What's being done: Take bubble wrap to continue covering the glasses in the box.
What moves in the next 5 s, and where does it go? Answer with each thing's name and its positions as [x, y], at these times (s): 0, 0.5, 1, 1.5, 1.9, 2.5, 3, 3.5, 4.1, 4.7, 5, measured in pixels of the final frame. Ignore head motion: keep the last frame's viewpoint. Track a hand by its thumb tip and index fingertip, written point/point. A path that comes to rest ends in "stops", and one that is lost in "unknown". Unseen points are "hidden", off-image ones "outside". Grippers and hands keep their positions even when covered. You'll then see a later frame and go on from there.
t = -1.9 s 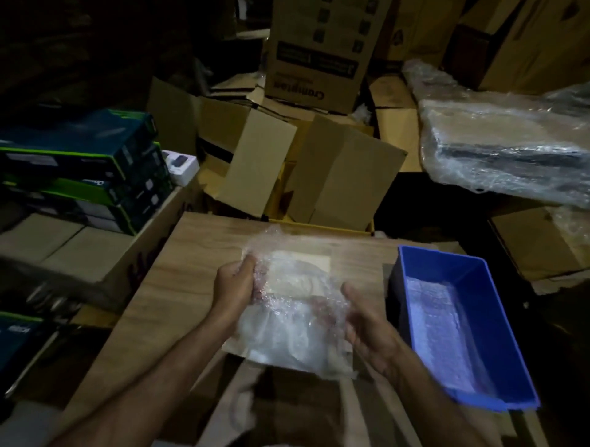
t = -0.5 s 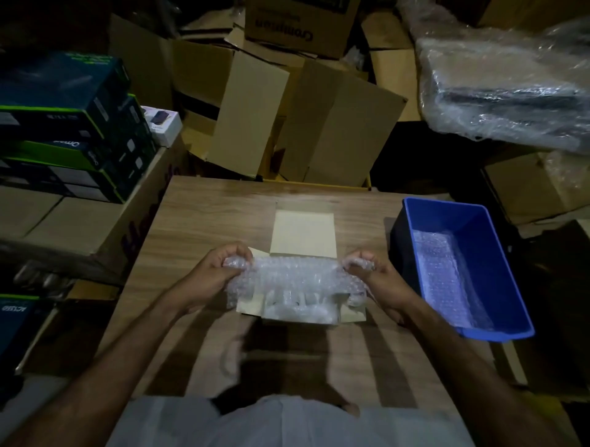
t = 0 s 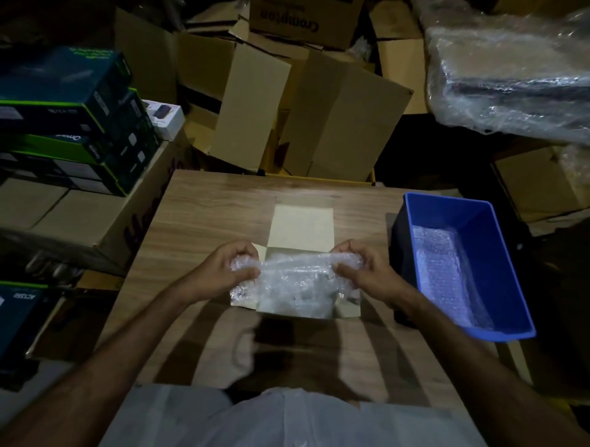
clear bubble wrap sheet: [295, 277] [297, 276] [301, 260] [300, 260] [302, 262] [302, 262] [296, 262] stops
clear bubble wrap sheet: [444, 277] [444, 277] [444, 277] [444, 277] [444, 277] [444, 277] [444, 277] [444, 277] [444, 277] [446, 267] [459, 255]
left hand: [256, 273]/[256, 263] [263, 280]/[270, 278] [270, 261]/[277, 259] [281, 274]/[289, 256] [269, 313]/[292, 257] [276, 298]/[294, 252] [287, 284]/[289, 238] [364, 269]/[361, 232] [432, 279]/[424, 251] [427, 270]/[435, 243] [432, 270]/[436, 241]
right hand: [337, 266]/[334, 258] [331, 279]/[329, 274] [325, 271]/[324, 271] [322, 279]/[316, 267] [303, 314]/[313, 258] [301, 315]/[311, 260] [335, 279]/[332, 233] [383, 266]/[395, 231] [442, 319]/[441, 273] [447, 292]/[440, 291] [468, 281]/[454, 268]

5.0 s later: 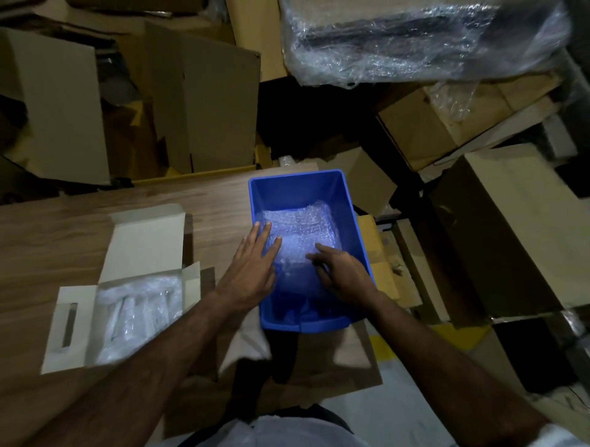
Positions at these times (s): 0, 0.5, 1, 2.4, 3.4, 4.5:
clear bubble wrap sheet: [301, 241] [299, 258] [299, 270] [73, 290] [76, 273] [131, 316]
left hand: [277, 265]/[278, 231] [285, 265]/[278, 233] [296, 277]/[288, 223] [54, 285]/[54, 272] [64, 302]/[66, 275] [117, 339]/[123, 293]
right hand: [319, 265]/[307, 253] [315, 270]/[308, 261] [316, 257]/[310, 244] [109, 290]/[118, 275] [120, 282]/[107, 273] [155, 334]/[146, 288]

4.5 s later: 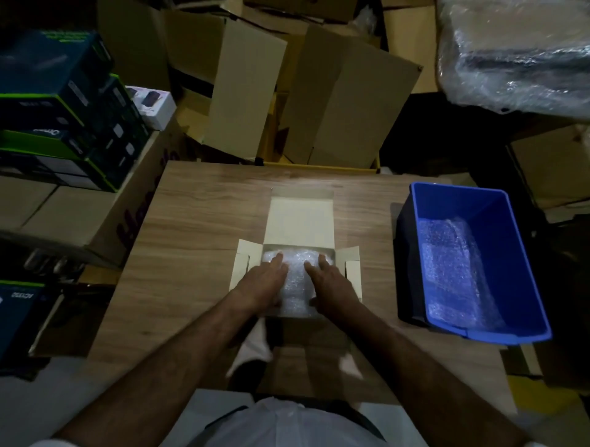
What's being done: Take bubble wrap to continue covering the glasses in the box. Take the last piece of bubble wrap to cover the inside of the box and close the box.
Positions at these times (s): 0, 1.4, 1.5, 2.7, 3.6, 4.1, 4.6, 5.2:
clear bubble wrap sheet: [454, 272] [454, 272] [454, 272] [479, 250] [307, 265] [297, 291] [297, 282] [298, 282]
left hand: [279, 296]/[287, 257] [411, 277]/[403, 246] [432, 274]/[420, 248] [473, 249]/[469, 217] [261, 231]/[273, 244] [267, 276]/[263, 242] [256, 257]/[261, 258] [278, 278]/[268, 232]
right hand: [311, 301]/[308, 258] [436, 279]/[445, 247] [449, 290]/[459, 255] [510, 244]/[493, 215] [330, 254]/[328, 250] [323, 293]/[331, 250] [345, 259]/[341, 262] [324, 287]/[340, 241]

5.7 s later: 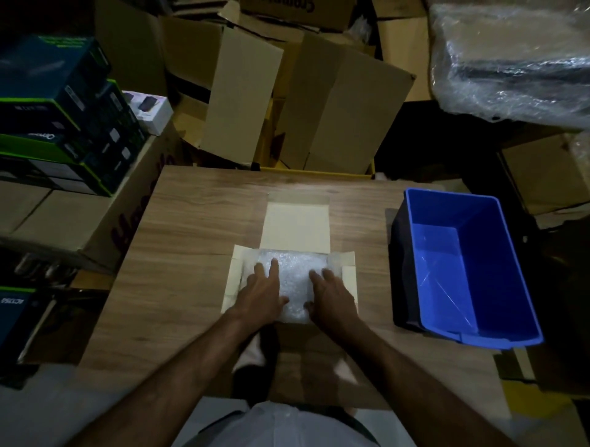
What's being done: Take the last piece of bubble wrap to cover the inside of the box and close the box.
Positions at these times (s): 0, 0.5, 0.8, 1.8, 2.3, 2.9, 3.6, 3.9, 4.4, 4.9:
left hand: [289, 297]/[274, 254] [278, 307]/[271, 260] [287, 302]/[280, 258] [271, 280]/[279, 256] [282, 296]/[284, 257] [270, 283]/[263, 252] [280, 295]/[275, 279] [275, 282]/[277, 265] [284, 232]/[267, 171] [275, 264]/[283, 234]
right hand: [306, 303]/[313, 268] [293, 304]/[311, 254] [299, 308]/[310, 255] [321, 311]/[315, 281] [303, 301]/[311, 258] [318, 285]/[328, 259] [301, 297]/[306, 278] [311, 274]/[309, 264] [310, 241]/[326, 188] [312, 274]/[314, 242]

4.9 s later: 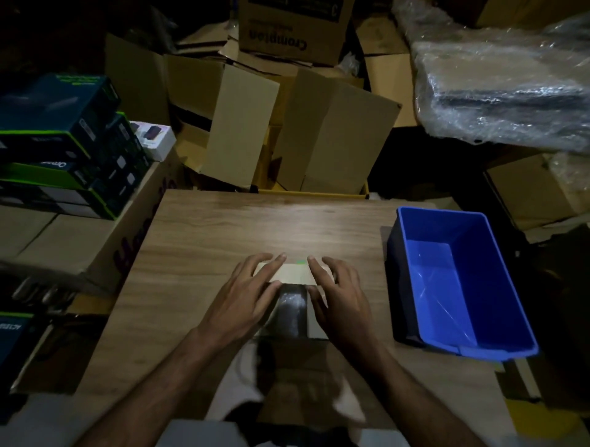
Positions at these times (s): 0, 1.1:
left hand: [277, 280]/[283, 252] [256, 347]/[272, 324]
right hand: [312, 289]/[313, 258] [318, 355]/[313, 331]

